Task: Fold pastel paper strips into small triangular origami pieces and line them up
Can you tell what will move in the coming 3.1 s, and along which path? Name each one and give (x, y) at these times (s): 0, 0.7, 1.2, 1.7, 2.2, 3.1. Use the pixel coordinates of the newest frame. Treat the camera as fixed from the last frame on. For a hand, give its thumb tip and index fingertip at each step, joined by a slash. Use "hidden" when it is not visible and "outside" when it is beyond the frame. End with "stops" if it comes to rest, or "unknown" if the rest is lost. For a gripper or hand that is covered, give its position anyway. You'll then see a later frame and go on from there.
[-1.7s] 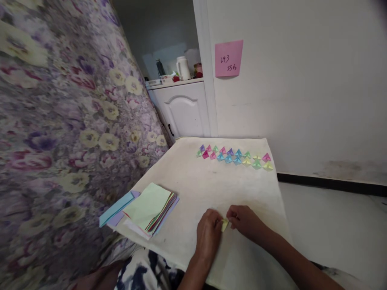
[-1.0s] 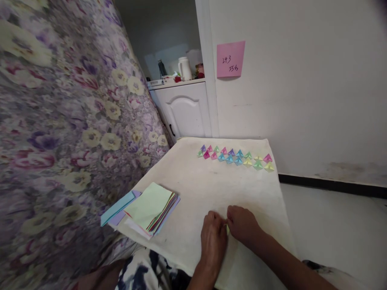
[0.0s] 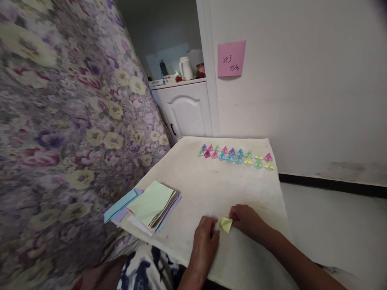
yellow folded origami piece: (226, 225) (226, 224) (228, 223) (230, 224) (229, 222) (242, 207)
left hand: (214, 234)/(220, 226) (216, 229)/(220, 222) (222, 224)/(225, 225) (222, 222)/(225, 226) (225, 218)/(227, 226) (230, 202)/(233, 207)
right hand: (236, 223)/(232, 221) (244, 222)/(234, 215) (241, 217)/(234, 214) (240, 215)/(234, 212) (242, 213)/(236, 211) unknown

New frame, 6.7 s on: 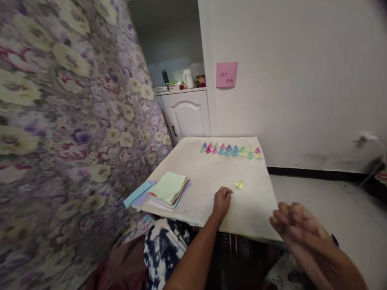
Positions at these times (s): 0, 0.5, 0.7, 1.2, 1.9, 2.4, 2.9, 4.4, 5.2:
left hand: (233, 193)/(232, 190) (232, 192)/(231, 189) (232, 192)/(231, 189) (231, 192)/(232, 192) (228, 190)/(231, 183) (230, 187)/(234, 182) (232, 187)/(234, 181) (235, 184)/(239, 183) (223, 188)/(227, 188)
right hand: (292, 228)/(292, 215) (274, 227)/(281, 218) (271, 227)/(278, 218) (256, 256)/(246, 248) (251, 199)/(247, 193) (247, 187)/(243, 182) (247, 186)/(243, 183) (246, 189)/(243, 188) (242, 191)/(240, 190)

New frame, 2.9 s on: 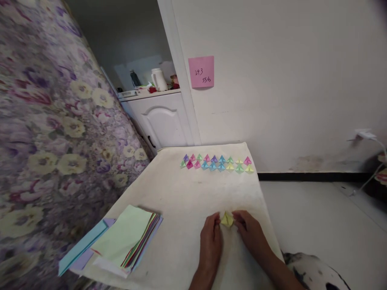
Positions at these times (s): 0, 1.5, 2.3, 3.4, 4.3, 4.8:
left hand: (218, 225)/(222, 215) (223, 217)/(228, 215) (206, 227)/(212, 226) (218, 233)/(226, 226) (218, 231)/(225, 225) (217, 226)/(222, 226)
right hand: (238, 222)/(233, 216) (237, 227)/(233, 224) (232, 232)/(230, 230) (238, 228)/(226, 223) (241, 227)/(229, 223) (235, 218)/(236, 221)

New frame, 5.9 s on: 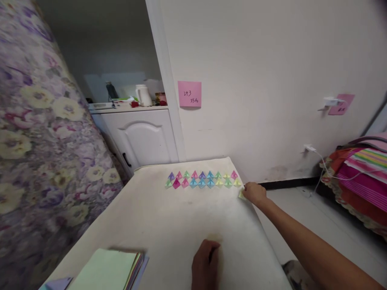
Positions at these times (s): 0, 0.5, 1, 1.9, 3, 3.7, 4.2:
light green paper sheet: (105, 272) (105, 272) (105, 272) (105, 272) (105, 272) (103, 289) (105, 287)
left hand: (216, 249)/(220, 251) (216, 250)/(221, 251) (215, 250)/(219, 250) outside outside outside outside
right hand: (245, 191)/(248, 190) (243, 191)/(245, 189) (248, 189)/(251, 194) (230, 285)/outside outside stops

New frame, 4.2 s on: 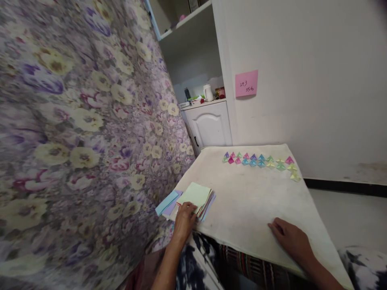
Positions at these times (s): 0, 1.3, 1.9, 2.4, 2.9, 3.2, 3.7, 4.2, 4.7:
light green paper sheet: (195, 197) (213, 200) (260, 235) (258, 238) (255, 245) (255, 243) (257, 241) (256, 234) (252, 227)
left hand: (194, 215)/(199, 209) (217, 219)/(221, 216) (259, 268)/(268, 265) (241, 244)/(234, 230) (247, 246)/(246, 230) (244, 243)/(239, 226) (245, 236)/(237, 219) (249, 242)/(243, 230) (245, 240)/(244, 239)
right hand: (271, 225)/(280, 235) (274, 219)/(278, 231) (278, 227)/(277, 224) (277, 235)/(278, 238) (281, 243)/(284, 246) (280, 241)/(282, 243) (279, 240)/(274, 226) (278, 238)/(273, 222) (278, 240)/(273, 234)

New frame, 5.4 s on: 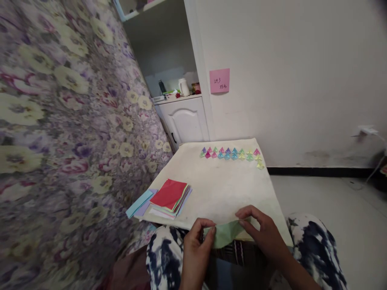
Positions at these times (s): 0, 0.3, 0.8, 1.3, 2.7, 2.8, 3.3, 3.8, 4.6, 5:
light green paper sheet: (226, 233) (231, 238) (230, 232) (228, 227) (230, 242) (230, 238) (230, 245) (227, 235) (220, 221) (221, 223)
left hand: (215, 228)/(215, 228) (212, 224)/(209, 219) (201, 218)/(205, 213) (216, 226)/(215, 214) (223, 228)/(227, 227) (226, 230)/(228, 229) (229, 236)/(230, 237) (217, 227)/(214, 236) (217, 226)/(215, 211) (218, 227)/(213, 210)
right hand: (243, 221)/(242, 222) (242, 221)/(241, 218) (242, 217)/(242, 217) (241, 216)/(241, 216) (232, 226)/(232, 230) (233, 224)/(234, 229) (234, 223)/(234, 226) (237, 223)/(239, 227) (235, 218)/(232, 217) (238, 216)/(238, 220)

